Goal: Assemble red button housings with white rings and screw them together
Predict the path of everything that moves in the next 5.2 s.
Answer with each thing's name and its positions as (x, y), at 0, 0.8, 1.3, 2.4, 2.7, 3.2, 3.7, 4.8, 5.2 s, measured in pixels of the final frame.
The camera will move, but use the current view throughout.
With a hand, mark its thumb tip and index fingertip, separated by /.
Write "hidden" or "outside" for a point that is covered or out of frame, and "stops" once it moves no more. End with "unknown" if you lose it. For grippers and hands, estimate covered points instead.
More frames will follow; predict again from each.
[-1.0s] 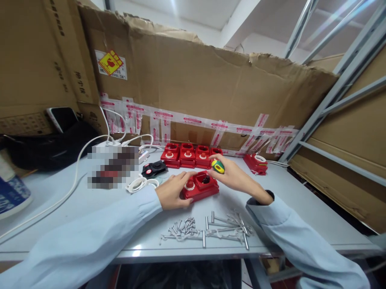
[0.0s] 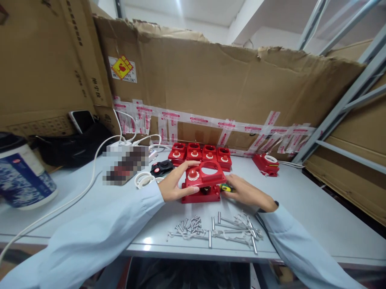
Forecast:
red housing cover: (204, 174) (234, 172) (218, 174) (220, 191) (221, 190) (221, 190) (220, 189) (220, 189) (220, 192)
green and yellow screwdriver: (231, 180) (231, 191) stops
white plastic ring: hidden (149, 181) (200, 171) (208, 182) (208, 180) (209, 180) (208, 180) (209, 180) (209, 183)
left hand: (199, 188)/(200, 164) (148, 191)/(156, 172) (200, 185)/(202, 160) (209, 200)/(215, 169) (207, 191)/(217, 173) (206, 190)/(216, 174) (207, 193)/(216, 170) (206, 192)/(216, 172) (207, 192)/(217, 175)

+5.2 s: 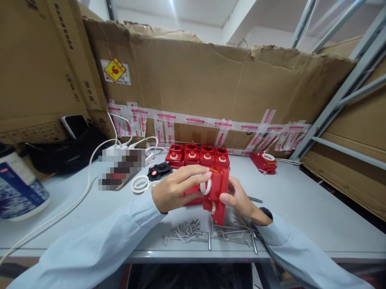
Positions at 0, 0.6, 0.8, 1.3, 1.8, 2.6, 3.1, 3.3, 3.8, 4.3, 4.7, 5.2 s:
red housing cover: (218, 193) (222, 194) (218, 192) (225, 198) (214, 183) (203, 183) (204, 182) (203, 187) (203, 190) (220, 168) (220, 165) (222, 161)
white plastic ring: (206, 185) (208, 185) (207, 182) (210, 190) (214, 174) (214, 174) (210, 170) (207, 184) (209, 186) (227, 165) (227, 164) (229, 161)
black square insert: hidden hidden hidden hidden hidden hidden hidden hidden hidden (163, 168) (162, 167) (199, 174)
left hand: (204, 194)/(213, 176) (201, 192)/(214, 180) (205, 197)/(209, 169) (206, 199)/(214, 182) (202, 188)/(206, 157) (200, 191)/(201, 163) (197, 173)/(198, 176) (195, 166)/(192, 187) (194, 164)/(201, 187) (162, 170)/(162, 168) (168, 169)/(165, 163) (200, 181)/(202, 167)
right hand: (219, 197)/(209, 179) (224, 192)/(210, 186) (219, 199)/(209, 179) (225, 194)/(207, 185) (214, 199)/(209, 173) (215, 191)/(213, 168) (221, 181)/(208, 177) (221, 173)/(206, 189) (219, 178)/(202, 182) (224, 178)/(219, 163) (222, 175)/(222, 162) (224, 173)/(225, 159)

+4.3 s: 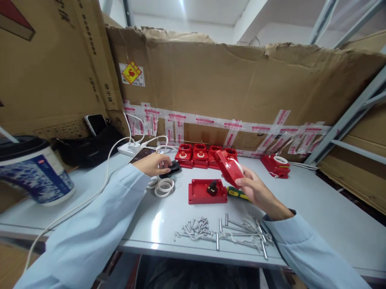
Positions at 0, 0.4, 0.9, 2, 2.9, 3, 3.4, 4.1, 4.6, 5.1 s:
red housing cover: (230, 169) (230, 166) (231, 162) (229, 164) (229, 166) (229, 166) (230, 163) (231, 164) (230, 164) (219, 166)
black square insert: (173, 166) (171, 165) (209, 174) (215, 183) stops
left hand: (172, 169)/(171, 167) (177, 168)/(174, 162) (209, 181)/(211, 167) (212, 182)/(214, 170) (178, 187)/(177, 178) (179, 184)/(180, 176) (212, 188)/(216, 179) (214, 188)/(216, 178) (215, 188)/(216, 179) (203, 170)/(203, 160)
right hand: (234, 180)/(228, 164) (232, 176)/(231, 163) (234, 174)/(235, 160) (232, 175)/(233, 161) (231, 176)/(233, 162) (231, 176)/(233, 162) (233, 174)/(236, 160) (233, 175)/(235, 160) (232, 175)/(235, 160) (227, 183)/(228, 159)

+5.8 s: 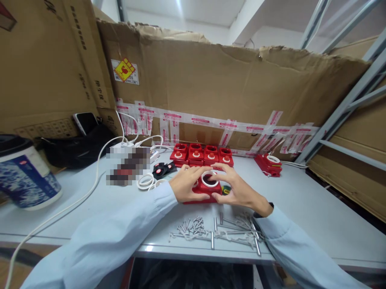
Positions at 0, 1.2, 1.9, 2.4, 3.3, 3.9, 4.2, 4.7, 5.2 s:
red housing cover: (204, 183) (204, 185) (204, 186) (201, 189) (197, 191) stops
green and yellow screwdriver: (227, 190) (227, 190) (227, 190) (227, 190) (227, 190) (233, 188) (247, 164) (226, 186) (224, 186)
white plastic ring: (210, 179) (209, 181) (209, 181) (205, 183) (202, 185) stops
dark round lens: (210, 180) (210, 180) (209, 181) (206, 183) (202, 185) stops
left hand: (209, 198)/(213, 171) (209, 200)/(212, 174) (210, 201)/(212, 175) (202, 204)/(207, 178) (198, 207)/(204, 180) stops
right hand: (215, 195)/(210, 183) (218, 195)/(207, 180) (219, 197)/(213, 176) (214, 202)/(208, 179) (216, 207)/(209, 179) (237, 192)/(235, 188) (244, 169)/(246, 165) (216, 184)/(222, 185) (216, 183)/(220, 184)

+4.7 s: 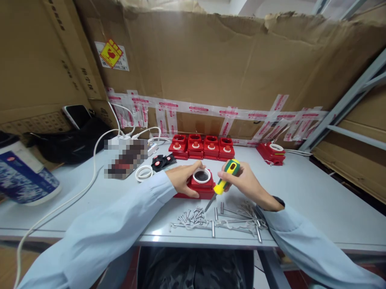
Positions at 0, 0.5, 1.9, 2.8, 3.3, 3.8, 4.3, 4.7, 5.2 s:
green and yellow screwdriver: (226, 177) (225, 177) (247, 152) (243, 152) (217, 145) (213, 144) (217, 144) stops
small silver screw: hidden (201, 212) (212, 172) (211, 172) hidden hidden hidden hidden hidden
right hand: (217, 175)/(222, 176) (216, 174)/(221, 175) (239, 145)/(242, 148) (233, 148)/(238, 151) (210, 144)/(214, 134) (213, 142)/(206, 130) (212, 139)/(212, 132) (208, 139)/(208, 134) (211, 138)/(211, 132)

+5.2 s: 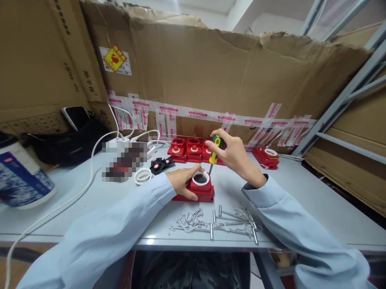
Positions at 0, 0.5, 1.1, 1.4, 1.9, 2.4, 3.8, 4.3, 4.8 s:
right hand: (210, 143)/(210, 137) (211, 141)/(213, 140) (207, 147)/(213, 141) (218, 155)/(209, 141) (210, 147)/(211, 136) (209, 144)/(216, 143) (209, 145)/(215, 143) (211, 152)/(215, 141) (213, 153)/(209, 143)

